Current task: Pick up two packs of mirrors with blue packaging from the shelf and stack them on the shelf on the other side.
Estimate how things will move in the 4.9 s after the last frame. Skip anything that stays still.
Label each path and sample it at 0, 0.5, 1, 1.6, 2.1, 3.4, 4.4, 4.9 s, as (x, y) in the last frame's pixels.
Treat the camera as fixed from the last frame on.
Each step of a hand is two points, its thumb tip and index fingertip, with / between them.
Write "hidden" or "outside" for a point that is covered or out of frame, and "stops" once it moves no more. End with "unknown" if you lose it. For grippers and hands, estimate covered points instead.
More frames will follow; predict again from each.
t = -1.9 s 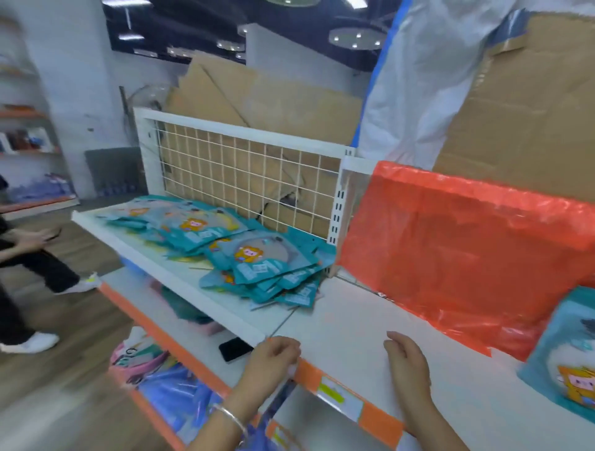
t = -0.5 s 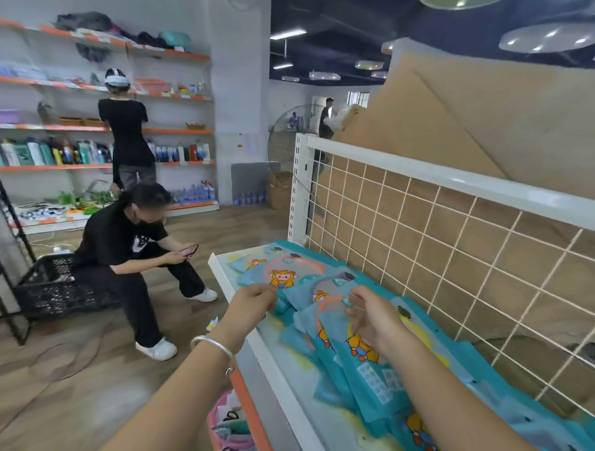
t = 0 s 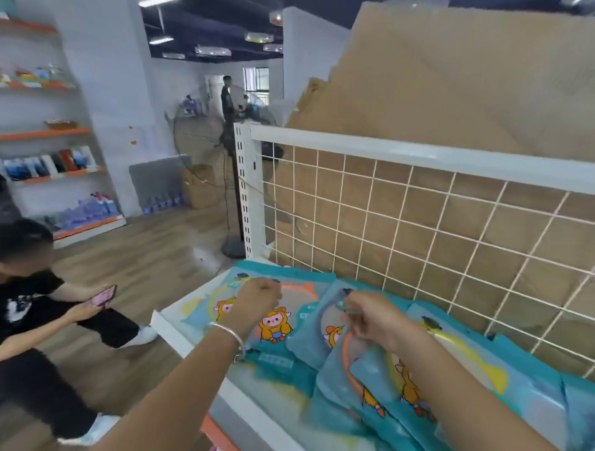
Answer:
blue pack with yellow mirror: (442, 372) (442, 372) (428, 380) (430, 360) (577, 390) hidden hidden hidden
blue pack with orange mirror: (353, 377) (353, 377) (360, 361) (377, 376) (439, 326) hidden hidden hidden
left hand: (277, 288)/(283, 292) (361, 323)/(349, 321) (367, 331)/(362, 324) (374, 329)/(379, 326) (428, 304)/(437, 296) unknown
right hand: (343, 300)/(343, 301) (417, 328)/(416, 329) (437, 348)/(432, 340) (473, 386)/(497, 411) outside unknown

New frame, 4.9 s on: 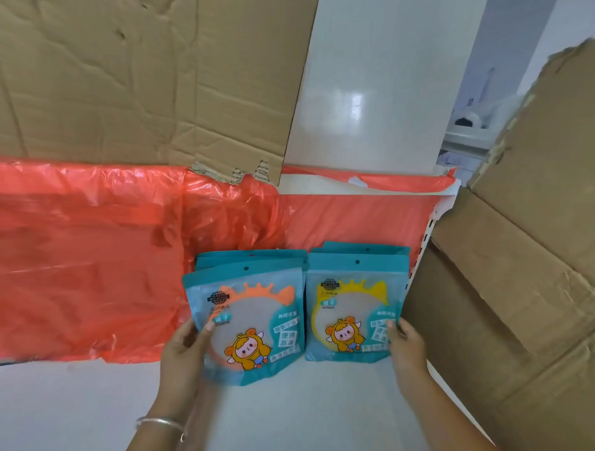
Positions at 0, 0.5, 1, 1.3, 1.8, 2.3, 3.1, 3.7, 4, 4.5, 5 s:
left hand: (214, 324)/(216, 310) (215, 307)/(209, 295) (212, 311)/(199, 299) (212, 311)/(202, 298) (213, 314)/(204, 319) (218, 309)/(211, 309) (206, 314)/(207, 304) (175, 342)/(167, 314) (92, 389)/(96, 358) outside unknown
right hand: (389, 321)/(382, 317) (380, 317)/(381, 311) (376, 324)/(379, 321) (379, 336)/(393, 323) (285, 350)/(294, 341) (287, 353)/(299, 370) (290, 327)/(292, 321) (291, 346)/(298, 328) (210, 368)/(202, 359) outside unknown

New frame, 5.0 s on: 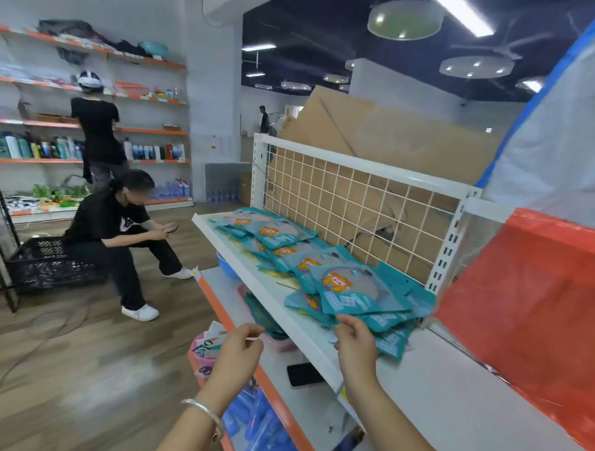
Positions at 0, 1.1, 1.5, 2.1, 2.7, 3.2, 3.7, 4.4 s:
blue pack with gray mirror: (277, 232) (274, 228) (269, 227) (267, 226) (265, 228) (260, 219) (282, 210) (411, 330)
blue pack with orange mirror: (246, 220) (246, 220) (243, 218) (246, 228) (246, 229) (246, 228) (263, 205) (384, 283)
left hand: (255, 343)/(266, 330) (223, 229)/(228, 225) (226, 210)/(228, 214) (234, 214)/(230, 217) (237, 220)/(233, 218) (241, 216)/(235, 215) (249, 196)/(249, 197) (347, 258)/(354, 264)
right hand: (339, 327)/(336, 316) (286, 237)/(284, 239) (285, 232)/(288, 237) (282, 230)/(285, 232) (272, 233)/(290, 232) (273, 228)/(273, 228) (296, 216)/(294, 215) (439, 374)/(427, 348)

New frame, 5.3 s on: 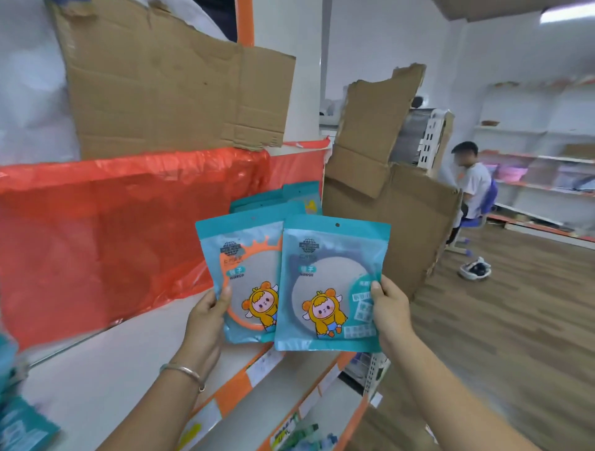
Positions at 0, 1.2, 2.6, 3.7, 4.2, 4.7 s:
blue pack with gray mirror: (330, 284) (324, 208) (313, 207) stops
blue pack with orange mirror: (246, 274) (263, 243) (256, 247) (257, 241) stops
left hand: (231, 288)/(239, 284) (257, 248)/(259, 247) (246, 248)/(235, 243) (242, 223)/(232, 226) (237, 222)/(232, 224) (246, 215)/(230, 224)
right hand: (375, 282)/(361, 279) (337, 206)/(332, 205) (283, 244)/(279, 237) (271, 231)/(275, 212) (270, 219)/(266, 213) (267, 214)/(264, 215)

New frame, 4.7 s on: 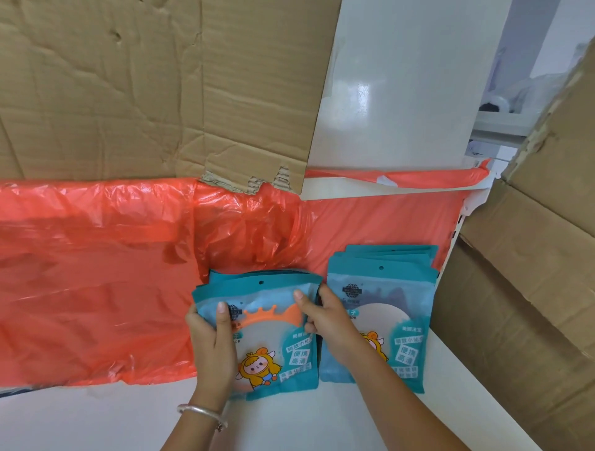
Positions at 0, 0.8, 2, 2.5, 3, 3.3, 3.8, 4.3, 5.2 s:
blue pack with gray mirror: (381, 323) (381, 323) (381, 310) (383, 310) (390, 307) stops
left hand: (222, 305)/(211, 301) (300, 358)/(300, 350) (363, 335)/(339, 320) (372, 321)/(332, 312) (377, 348)/(343, 320) (371, 339)/(346, 307) (299, 374)/(285, 348) (219, 354)/(233, 341) (175, 406)/(152, 389)
right hand: (293, 295)/(293, 291) (362, 322)/(367, 296) (405, 329)/(406, 308) (410, 334)/(415, 310) (417, 347)/(427, 321) (414, 328)/(429, 306) (351, 380)/(339, 365) (311, 360)/(308, 322) (304, 382)/(310, 352)

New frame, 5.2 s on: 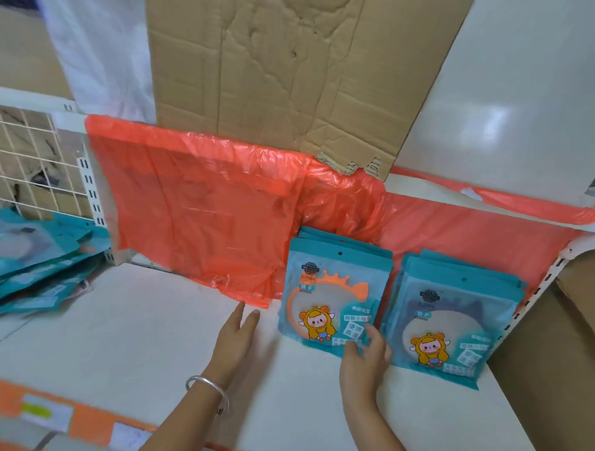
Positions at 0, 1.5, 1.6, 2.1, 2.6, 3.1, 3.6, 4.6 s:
left hand: (254, 309)/(242, 295) outside outside outside outside outside outside outside
right hand: (346, 343)/(358, 324) outside outside outside outside outside outside outside

